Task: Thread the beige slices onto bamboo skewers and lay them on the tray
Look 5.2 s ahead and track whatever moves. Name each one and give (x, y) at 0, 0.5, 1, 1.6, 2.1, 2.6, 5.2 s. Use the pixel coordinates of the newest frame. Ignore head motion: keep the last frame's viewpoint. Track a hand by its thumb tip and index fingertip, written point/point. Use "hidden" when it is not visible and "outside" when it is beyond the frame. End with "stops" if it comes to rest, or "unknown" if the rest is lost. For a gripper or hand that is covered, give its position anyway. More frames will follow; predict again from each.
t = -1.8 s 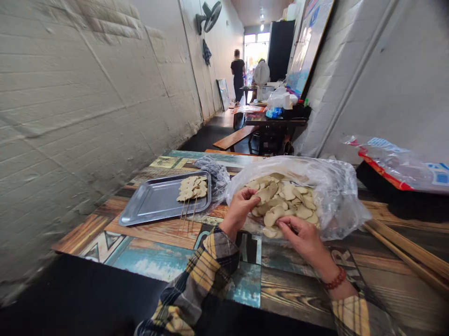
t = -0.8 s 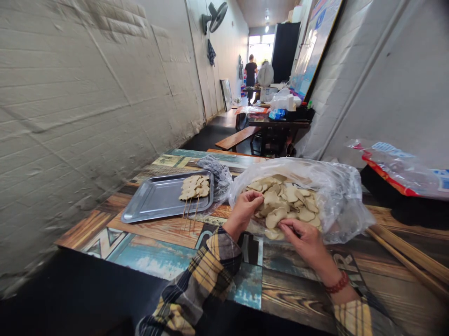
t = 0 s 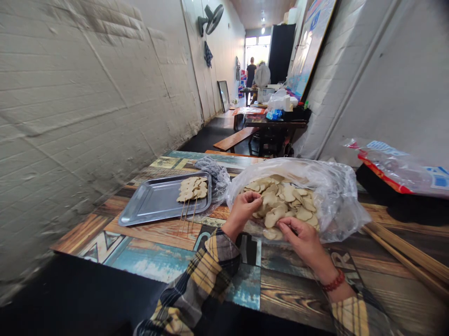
left hand: (267, 200)/(262, 202) (268, 199)/(261, 207) (274, 204)/(267, 209) (274, 205)/(268, 206) (270, 200)/(267, 204) (270, 200)/(264, 208) (264, 200)/(261, 192)

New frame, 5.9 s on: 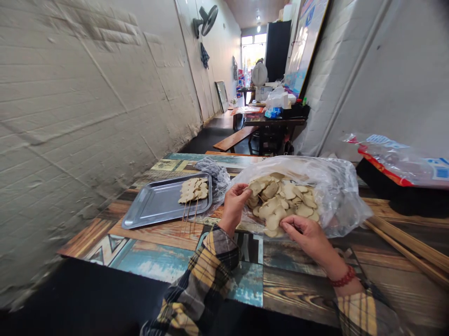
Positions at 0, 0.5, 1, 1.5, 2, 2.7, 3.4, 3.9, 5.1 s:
beige slice: (255, 189) (256, 188) (258, 190) (259, 191) (259, 192) (260, 192) (262, 193) (264, 193) (263, 198)
left hand: (254, 191)/(249, 188) (254, 191)/(250, 189) (260, 193)/(255, 192) (260, 194)/(253, 191) (257, 192)/(253, 194) (258, 195)/(254, 198) (256, 195)/(257, 197) (260, 193)/(259, 196) (264, 196)/(263, 198)

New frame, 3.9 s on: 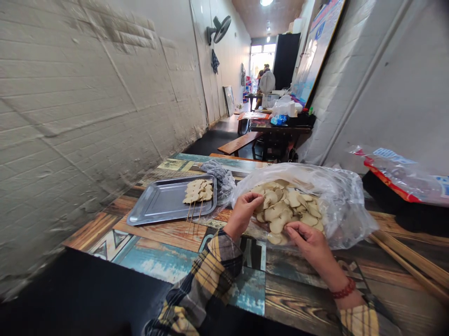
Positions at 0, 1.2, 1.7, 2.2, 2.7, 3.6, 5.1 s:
bamboo skewer with beige slices: (279, 219) (274, 220) (276, 220) (283, 214) (283, 211) (277, 212) (280, 209)
left hand: (266, 198)/(264, 201) (271, 201)/(268, 203) (276, 204)/(272, 206) (278, 203)/(278, 206) (283, 207)/(280, 207) (270, 197)/(272, 199) (264, 194)/(264, 196)

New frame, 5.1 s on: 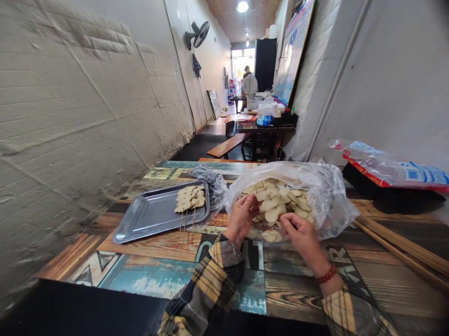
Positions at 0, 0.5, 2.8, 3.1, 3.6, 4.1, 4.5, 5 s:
bamboo skewer with beige slices: (273, 208) (298, 192) (295, 194) (293, 194) (292, 196) (276, 212) (290, 208) (292, 207)
left hand: (256, 195)/(257, 197) (257, 201)/(258, 202) (246, 195)/(248, 191) (250, 189)/(247, 192) (254, 197)/(251, 200) (257, 208)/(253, 198) (249, 199)/(247, 198) (249, 208)/(254, 203)
right hand: (280, 217)/(279, 225) (307, 207)/(303, 211) (302, 209)/(297, 212) (301, 209)/(297, 213) (299, 210)/(296, 215) (289, 225)/(287, 229) (302, 221)/(299, 223) (301, 219)/(298, 221)

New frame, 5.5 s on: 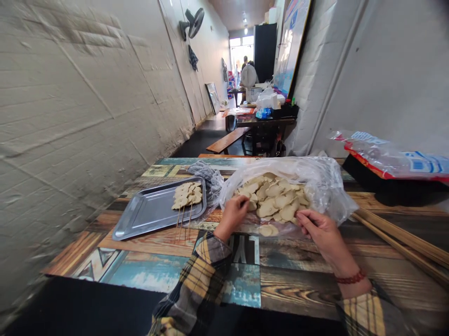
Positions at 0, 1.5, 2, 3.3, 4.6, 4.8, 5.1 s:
bamboo skewer with beige slices: (285, 203) (268, 220) (268, 219) (266, 220) (266, 218) stops
beige slice: (250, 201) (249, 190) (250, 189) (248, 194) stops
left hand: (253, 203)/(252, 207) (245, 195)/(244, 194) (250, 197)/(248, 196) (248, 199)/(245, 203) (246, 195)/(247, 200) (247, 195)/(247, 200) (250, 197)/(247, 203)
right hand: (296, 214)/(293, 218) (279, 230)/(277, 236) (279, 229)/(277, 235) (280, 232)/(276, 235) (278, 229)/(276, 235) stops

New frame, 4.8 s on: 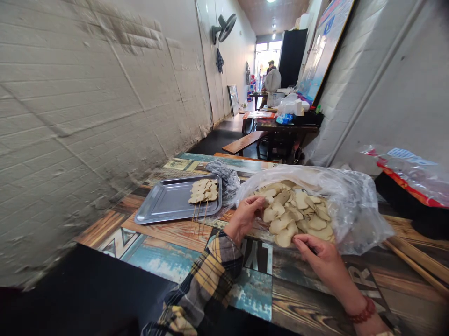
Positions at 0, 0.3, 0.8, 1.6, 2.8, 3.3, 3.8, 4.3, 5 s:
bamboo skewer with beige slices: (281, 225) (280, 225) (278, 223) (277, 221) (277, 218) (280, 208) (269, 208) (184, 197) (193, 195)
left hand: (267, 198)/(265, 204) (270, 201)/(264, 207) (269, 203)/(260, 208) (260, 191)/(264, 200) (268, 202)/(264, 199) (257, 191)/(268, 200) (247, 190)/(261, 196) (259, 199)/(267, 205) (257, 199)/(266, 204)
right hand: (295, 239)/(291, 245) (294, 240)/(289, 244) (290, 241)/(284, 244) (289, 236)/(285, 241) (287, 236)/(283, 238) (291, 229)/(286, 232) (281, 231)/(282, 232) (193, 210)/(195, 218) (186, 225)/(188, 229)

